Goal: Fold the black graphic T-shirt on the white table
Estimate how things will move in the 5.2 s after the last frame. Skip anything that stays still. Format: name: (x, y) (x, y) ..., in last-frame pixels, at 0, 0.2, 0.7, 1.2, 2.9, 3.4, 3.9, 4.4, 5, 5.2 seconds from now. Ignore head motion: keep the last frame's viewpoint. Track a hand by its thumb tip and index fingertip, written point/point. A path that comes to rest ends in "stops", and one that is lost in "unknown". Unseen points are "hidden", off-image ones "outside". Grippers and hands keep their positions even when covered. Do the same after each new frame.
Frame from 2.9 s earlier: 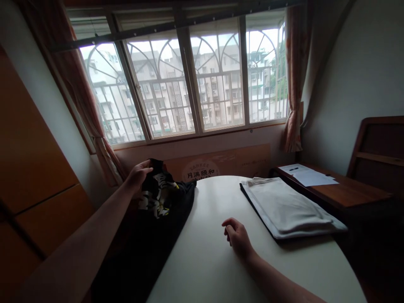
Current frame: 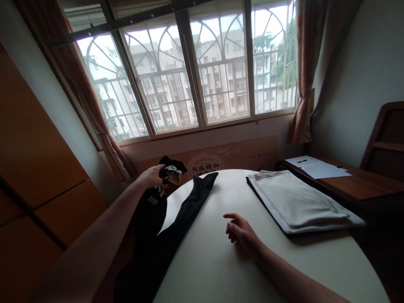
black garment with white and yellow print: (155, 195) (174, 204) (161, 220) stops
black Nike T-shirt: (163, 246) (163, 246) (163, 246) (234, 254) (206, 254) (208, 255) (211, 256) (211, 253) (210, 258) (223, 255)
left hand: (161, 181)/(165, 167) (176, 199)/(173, 191) (187, 203)/(181, 201) (229, 260)/(227, 257) (213, 215)/(217, 209) (195, 200)/(204, 199) (193, 199)/(202, 208) (192, 218)/(195, 211) (193, 208)/(193, 208) (195, 209)/(197, 209)
right hand: (227, 225)/(223, 218) (226, 227)/(222, 219) (226, 228)/(221, 220) (234, 214)/(230, 210) outside (230, 227)/(226, 214) (243, 223)/(236, 205) (252, 216)/(247, 221) (291, 196)/(279, 196) (248, 209)/(242, 204)

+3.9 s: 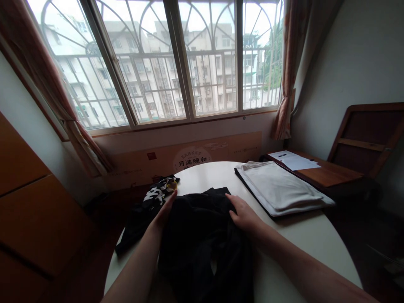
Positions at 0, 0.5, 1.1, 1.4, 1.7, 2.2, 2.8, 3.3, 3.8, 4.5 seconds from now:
black Nike T-shirt: (203, 242) (203, 238) (205, 240) (214, 242) (211, 244) (210, 245) (209, 242) (210, 244) (211, 243) (210, 238)
left hand: (181, 189)/(191, 199) (179, 210)/(182, 203) (180, 200)/(180, 200) (183, 201)/(184, 201) (189, 201)/(190, 202) (186, 199)/(187, 199) (182, 193)/(184, 191) (184, 194)/(185, 193) (182, 192)/(184, 195) (190, 198)/(187, 193)
right hand: (231, 211)/(225, 195) (241, 203)/(236, 209) (281, 178)/(270, 179) (239, 196)/(232, 192) (233, 212)/(233, 198) (233, 206)/(234, 194) (240, 206)/(231, 190) (233, 196)/(236, 178) (232, 206)/(226, 193) (243, 189)/(237, 184)

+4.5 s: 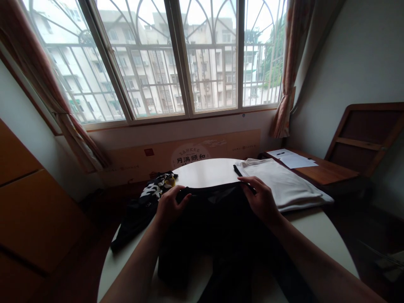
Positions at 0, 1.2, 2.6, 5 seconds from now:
black Nike T-shirt: (213, 236) (216, 243) (202, 207) (219, 261)
left hand: (189, 194)/(185, 189) (179, 206)/(187, 207) (175, 162)/(180, 155) unknown
right hand: (244, 185)/(237, 180) (248, 211)/(243, 216) (236, 157)/(227, 153) outside

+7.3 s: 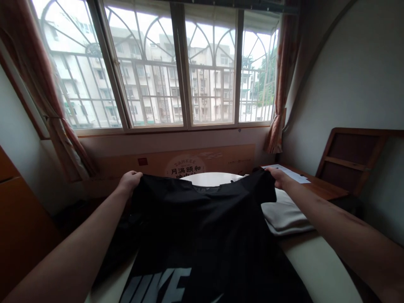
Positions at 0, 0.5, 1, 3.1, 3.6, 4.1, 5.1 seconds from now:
black Nike T-shirt: (205, 252) (200, 244) (204, 238) (210, 253) (209, 250) (208, 247) (192, 224)
right hand: (263, 172)/(263, 172) (253, 167)/(248, 169) (252, 167)/(254, 163) outside/(305, 286) unknown

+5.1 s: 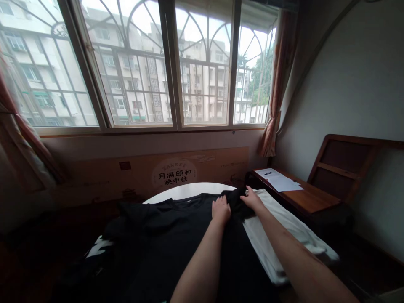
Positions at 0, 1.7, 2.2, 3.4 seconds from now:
black Nike T-shirt: (177, 257) (178, 264) stops
left hand: (228, 205)/(225, 196) (208, 191)/(210, 189) (218, 201)/(223, 198) (225, 204)/(221, 196)

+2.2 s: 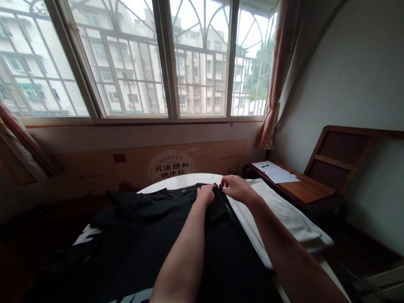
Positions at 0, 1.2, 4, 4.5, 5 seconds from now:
black Nike T-shirt: (170, 252) (172, 251) hidden hidden outside
right hand: (226, 190)/(222, 188) (232, 214)/(231, 216) unknown

